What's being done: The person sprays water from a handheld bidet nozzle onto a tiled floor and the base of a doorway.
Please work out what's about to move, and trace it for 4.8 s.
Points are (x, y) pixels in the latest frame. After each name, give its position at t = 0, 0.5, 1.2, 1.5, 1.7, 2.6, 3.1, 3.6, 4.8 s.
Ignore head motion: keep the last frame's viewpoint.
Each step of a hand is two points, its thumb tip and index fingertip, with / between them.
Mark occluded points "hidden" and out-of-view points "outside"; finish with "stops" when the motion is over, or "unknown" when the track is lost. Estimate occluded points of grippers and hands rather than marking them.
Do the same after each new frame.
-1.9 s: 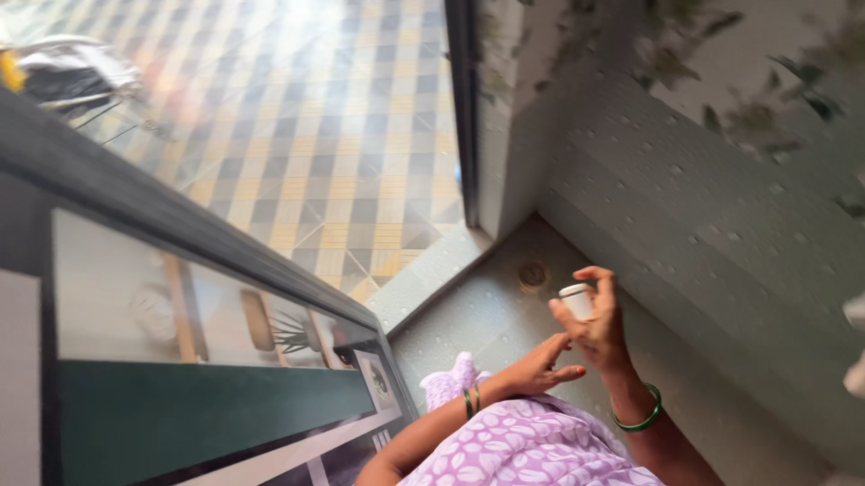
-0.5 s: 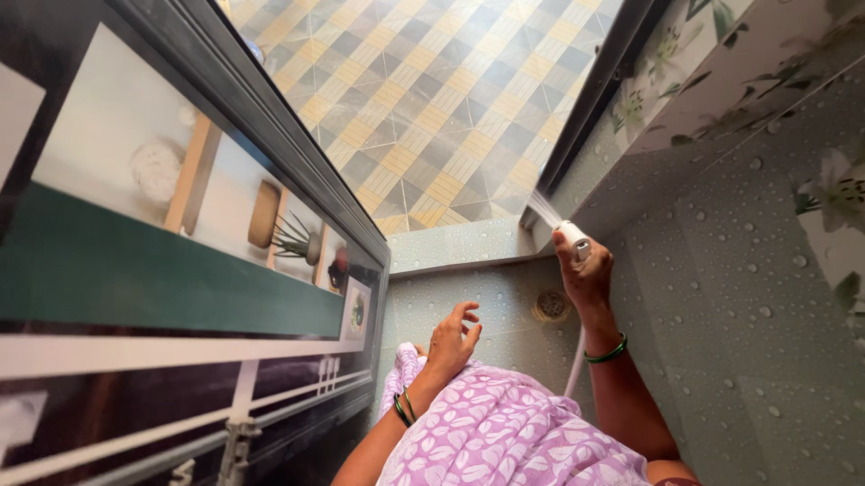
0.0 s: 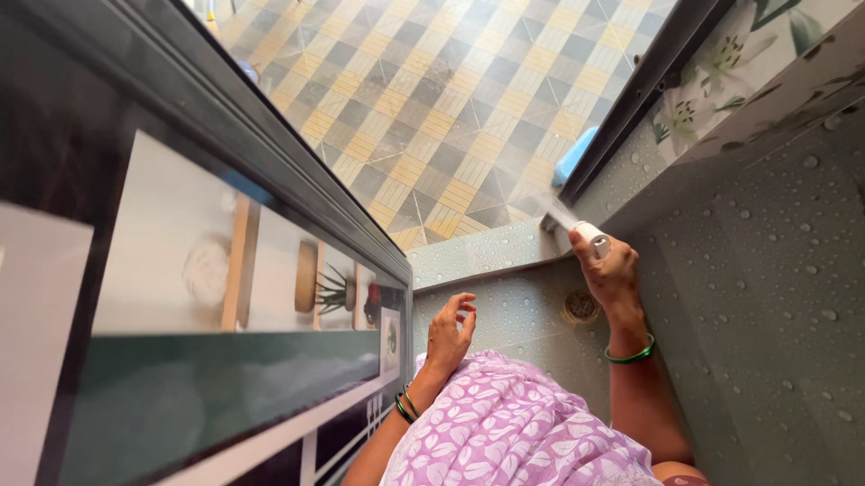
white handheld bidet sprayer: (593, 242) (583, 176) (564, 164) (546, 175) (553, 180) (589, 175) (605, 172) (636, 174) (581, 196)
left hand: (473, 314)/(471, 297) (457, 268)/(455, 253) (471, 242)/(465, 231) (470, 239)/(466, 229) (467, 235)/(464, 227) (467, 223)/(465, 214) (475, 218)/(474, 210) (483, 216)/(482, 208) (473, 216)/(475, 207)
right hand: (572, 234)/(582, 252) (599, 157)/(577, 193) (568, 147)/(562, 177) (545, 163)/(546, 192) (542, 168)/(549, 193) (611, 156)/(581, 183) (627, 157)/(594, 181) (666, 163)/(625, 182) (581, 205)/(572, 209)

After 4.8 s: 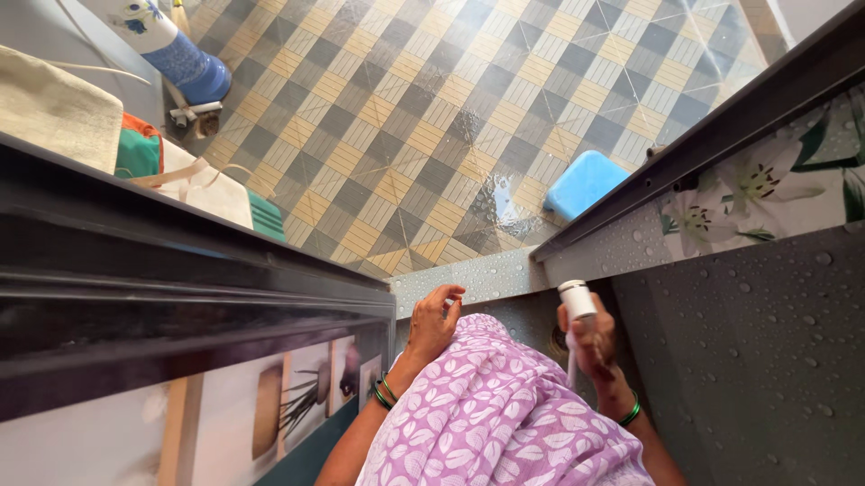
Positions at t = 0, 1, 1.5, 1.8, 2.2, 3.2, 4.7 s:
white handheld bidet sprayer: (578, 305) (471, 278) (485, 249) (508, 235) (500, 235) (520, 215) (535, 236)
left hand: (459, 303)/(462, 292) (404, 254)/(405, 238) (429, 224)/(430, 209) (458, 205)/(461, 193) (462, 183)/(464, 171) (455, 171)/(456, 164) (471, 179)/(476, 170)
right hand: (578, 324)/(567, 311) (466, 299)/(470, 281) (484, 263)/(486, 260) (504, 243)/(507, 251) (498, 236)/(498, 250) (509, 220)/(522, 230) (523, 249)/(538, 229)

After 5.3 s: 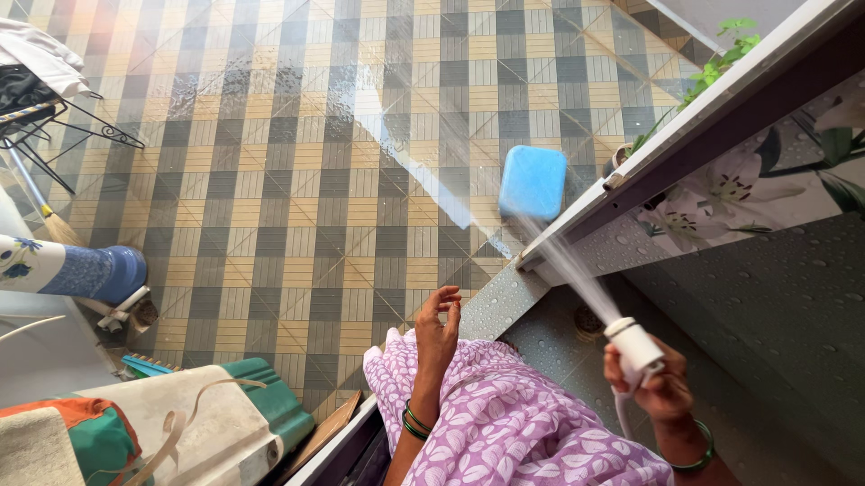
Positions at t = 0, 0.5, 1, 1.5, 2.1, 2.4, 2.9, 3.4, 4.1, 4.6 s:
white handheld bidet sprayer: (634, 351) (748, 349) (746, 349) (724, 344) (699, 339) (698, 338) (727, 363) (710, 412) (702, 431) (713, 426)
right hand: (656, 380)/(618, 343) (787, 381)/(713, 355) (792, 366)/(712, 357) (770, 366)/(693, 353) (744, 353)/(672, 344) (744, 351)/(672, 344) (739, 401)/(696, 356) (729, 415)/(682, 395) (711, 432)/(676, 393) (711, 430)/(679, 387)

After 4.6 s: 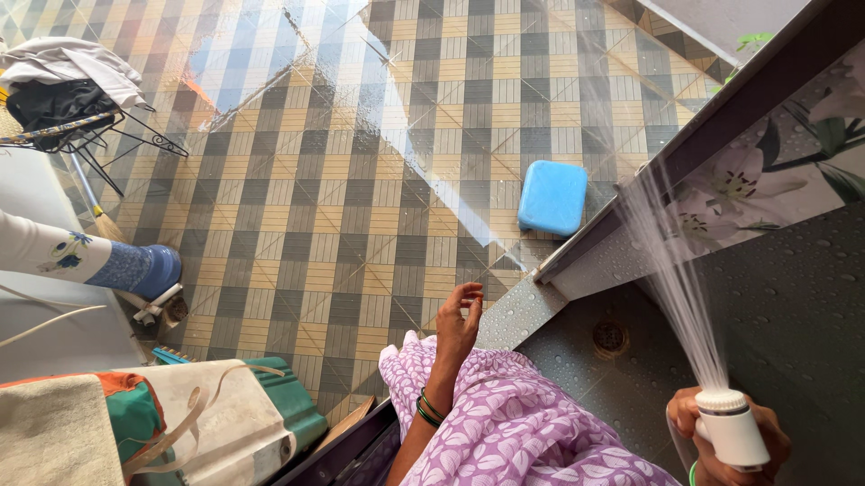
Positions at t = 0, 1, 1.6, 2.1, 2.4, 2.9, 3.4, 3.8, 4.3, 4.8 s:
white handheld bidet sprayer: (730, 431) (748, 387) (771, 384) (717, 372) (710, 379) (707, 433) (639, 440) (646, 423) (622, 451) (605, 472)
left hand: (479, 300)/(479, 287) (492, 306)/(494, 293) (503, 306)/(505, 294) (508, 325)/(510, 314) (541, 342)/(546, 330) (583, 403)/(589, 391) (590, 431)/(596, 416) (598, 436)/(602, 421) (592, 449)/(590, 434) (574, 455)/(570, 439)
right hand: (726, 434)/(695, 391) (783, 422)/(705, 383) (818, 403)/(727, 385) (760, 396)/(685, 376) (754, 405)/(679, 378) (749, 464)/(675, 429) (670, 473)/(625, 442) (686, 454)/(629, 420) (664, 477)/(611, 454) outside/(593, 472)

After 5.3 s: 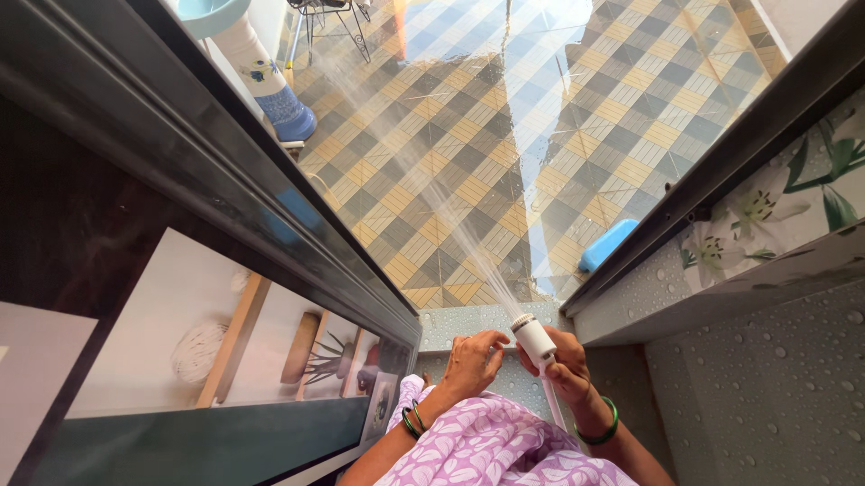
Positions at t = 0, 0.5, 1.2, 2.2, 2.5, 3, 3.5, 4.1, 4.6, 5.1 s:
white handheld bidet sprayer: (535, 342) (527, 339) (548, 329) (576, 325) (590, 318) (540, 335) (563, 320) (567, 319) (577, 328) (660, 337)
left hand: (501, 355)/(506, 344) (505, 357)/(510, 346) (512, 358)/(518, 348) (516, 360)/(523, 349) (520, 361)/(525, 351) (521, 361)/(526, 350) (523, 363)/(528, 352) (464, 329)/(448, 307) (471, 331)/(454, 308) (483, 330)/(471, 308)
right hand: (556, 371)/(522, 344) (544, 365)/(518, 347) (563, 355)/(537, 336) (590, 353)/(563, 326) (603, 346)/(577, 321) (555, 357)/(534, 347) (562, 332)/(559, 343) (566, 321)/(564, 337) (590, 352)/(567, 333) (675, 377)/(654, 332)

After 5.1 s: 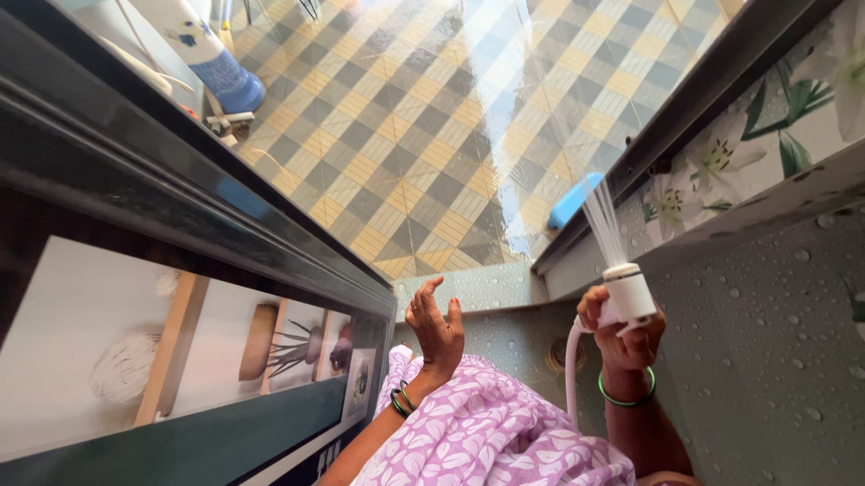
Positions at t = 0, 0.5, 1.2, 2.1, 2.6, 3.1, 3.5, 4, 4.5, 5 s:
white handheld bidet sprayer: (626, 297) (656, 310) (653, 320) (612, 311) (585, 291) (592, 283) (561, 287) (559, 286) (568, 292) (557, 298)
left hand: (454, 302)/(440, 280) (461, 302)/(446, 279) (464, 303)/(451, 280) (469, 306)/(456, 280) stops
right hand: (640, 336)/(619, 293) (656, 346)/(633, 303) (637, 350)/(636, 318) (604, 331)/(597, 312) (579, 322)/(576, 293) (581, 308)/(581, 280) (555, 313)/(554, 284) (559, 313)/(548, 286) (571, 324)/(557, 297) (562, 332)/(547, 299)

